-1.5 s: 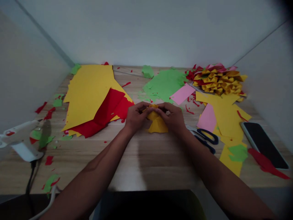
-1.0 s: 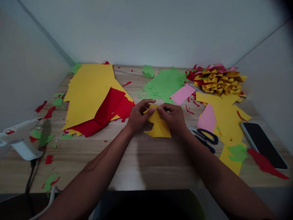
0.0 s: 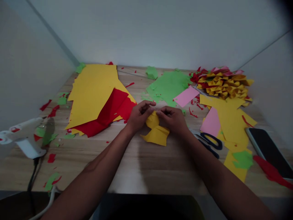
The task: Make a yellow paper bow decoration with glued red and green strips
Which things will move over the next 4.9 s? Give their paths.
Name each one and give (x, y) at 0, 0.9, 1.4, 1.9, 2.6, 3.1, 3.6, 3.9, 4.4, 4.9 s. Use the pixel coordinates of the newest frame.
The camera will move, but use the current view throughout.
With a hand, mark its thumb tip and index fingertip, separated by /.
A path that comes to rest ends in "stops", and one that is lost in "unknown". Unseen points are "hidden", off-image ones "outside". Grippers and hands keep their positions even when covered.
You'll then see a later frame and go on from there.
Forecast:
left hand: (156, 109)/(155, 107) (155, 109)/(151, 116) (160, 114)/(153, 117) (156, 108)/(149, 117) (161, 115)/(155, 113) (157, 111)/(155, 112) (155, 106)/(153, 106) (157, 113)/(155, 107) (157, 111)/(154, 106) (155, 109)/(153, 106)
right hand: (157, 113)/(158, 117) (159, 113)/(164, 119) (160, 112)/(163, 120) (156, 116)/(160, 122) (158, 113)/(158, 115) (160, 113)/(165, 120) (163, 108)/(168, 117) (161, 111)/(162, 104) (156, 113)/(158, 106) (157, 112)/(161, 103)

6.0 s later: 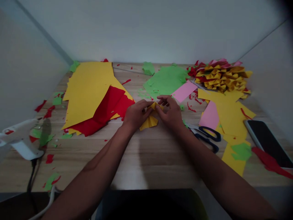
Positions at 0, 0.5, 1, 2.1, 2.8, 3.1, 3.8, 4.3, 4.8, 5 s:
folded yellow paper bow piece: (151, 118) (151, 119) (149, 115) (148, 121) (149, 115) (152, 117) (150, 119) (152, 109) (150, 108) (153, 107)
left hand: (151, 109)/(154, 104) (151, 109)/(155, 104) (150, 105)/(152, 102) (154, 110)/(152, 111) (147, 101)/(147, 100) (147, 109)/(148, 105) (141, 108)/(146, 103) (144, 100)/(140, 96) (150, 103)/(144, 95) (152, 104)/(146, 96)
right hand: (158, 107)/(157, 100) (161, 108)/(156, 101) (157, 108)/(153, 105) (154, 109)/(153, 101) (156, 108)/(157, 100) (156, 108)/(158, 104) (159, 109)/(156, 103) (157, 105)/(162, 96) (157, 106)/(156, 102) (156, 105)/(155, 100)

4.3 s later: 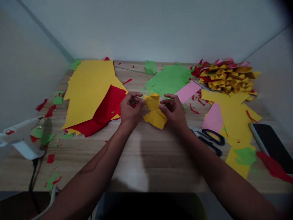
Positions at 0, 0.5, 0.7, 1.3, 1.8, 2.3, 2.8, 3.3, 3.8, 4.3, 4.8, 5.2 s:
folded yellow paper bow piece: (154, 111) (152, 110) (155, 109) (154, 104) (159, 111) (156, 109) (156, 105) (156, 105) (157, 106) (155, 99) (158, 116) (150, 109)
left hand: (146, 101)/(142, 98) (153, 105)/(146, 96) (155, 106)/(148, 98) (159, 110)/(154, 104) (158, 107)/(154, 105) (155, 107)/(151, 103) (154, 108)/(153, 105) (153, 108)/(153, 105) (153, 108)/(154, 106) (148, 100)/(145, 97) (154, 106)/(151, 102) (146, 101)/(140, 97)
right hand: (159, 107)/(165, 98) (159, 108)/(158, 104) (159, 107)/(157, 102) (160, 106)/(160, 106) (163, 105)/(164, 102) (160, 105)/(164, 95) (159, 106)/(163, 97) (156, 107)/(159, 109) (156, 108)/(158, 111) (158, 107)/(162, 100) (159, 107)/(160, 101) (158, 111)/(153, 106)

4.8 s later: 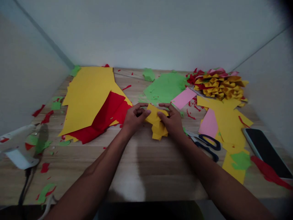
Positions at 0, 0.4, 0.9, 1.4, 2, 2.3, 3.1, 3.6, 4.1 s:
folded yellow paper bow piece: (157, 121) (149, 114) (152, 113) (150, 116) (151, 120) (148, 119) (145, 122) (147, 126) (147, 126)
large red paper sheet: (108, 116) (108, 116) (108, 116) (108, 116) (108, 116) (108, 116) (106, 115) (109, 107) (95, 120)
black-handled scissors: (203, 142) (203, 142) (203, 142) (203, 142) (203, 142) (203, 142) (203, 142) (196, 138) (196, 139)
large yellow paper sheet: (88, 98) (88, 98) (88, 98) (88, 98) (88, 98) (88, 98) (68, 94) (82, 107) (82, 107)
left hand: (153, 111)/(150, 107) (145, 106)/(139, 102) (147, 108)/(147, 106) (140, 106)/(136, 112) (149, 116)/(141, 123) (99, 140)/(91, 132) (72, 113)/(76, 107) (88, 112)/(87, 100) (80, 141)/(91, 142)
right hand: (158, 112)/(159, 106) (157, 116)/(152, 111) (159, 112)/(156, 109) (168, 111)/(164, 102) (160, 116)/(159, 118) (159, 118)/(155, 115) (151, 122)/(148, 118) (203, 144)/(198, 133) (198, 148)/(199, 135)

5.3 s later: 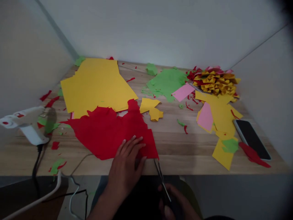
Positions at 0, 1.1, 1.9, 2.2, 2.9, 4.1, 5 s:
large red paper sheet: (116, 133) (117, 137) (117, 137) (117, 137) (115, 140) (110, 149) (115, 147)
black-handled scissors: (164, 186) (162, 191) (158, 189) (152, 181) hidden (149, 182) (148, 181)
left hand: (141, 155)/(145, 146) (144, 166)/(144, 171) (142, 166)/(141, 170) (141, 168)/(140, 173) (139, 168)/(138, 173) (138, 181)/(136, 184) (130, 178)/(132, 179)
right hand: (160, 206)/(154, 190) (153, 200)/(150, 188) (151, 203)/(149, 198) (142, 187)/(140, 186) unknown

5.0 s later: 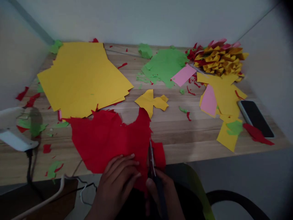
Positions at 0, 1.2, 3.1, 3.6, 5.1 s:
large red paper sheet: (114, 143) (93, 137) (30, 69) (53, 82) (53, 82)
black-handled scissors: (153, 172) (158, 132) (180, 101) (184, 93) (192, 84)
red paper strip: hidden (150, 148) (150, 148) (151, 143) (123, 90)
left hand: (134, 173)/(136, 173) (130, 140)/(120, 119) (96, 71)/(88, 55) (144, 143)/(146, 141) (90, 63)/(90, 67)
right hand: (145, 179)/(141, 179) (166, 142)/(158, 127) (183, 108)/(182, 95) (188, 96)/(191, 90) (141, 118)/(141, 123)

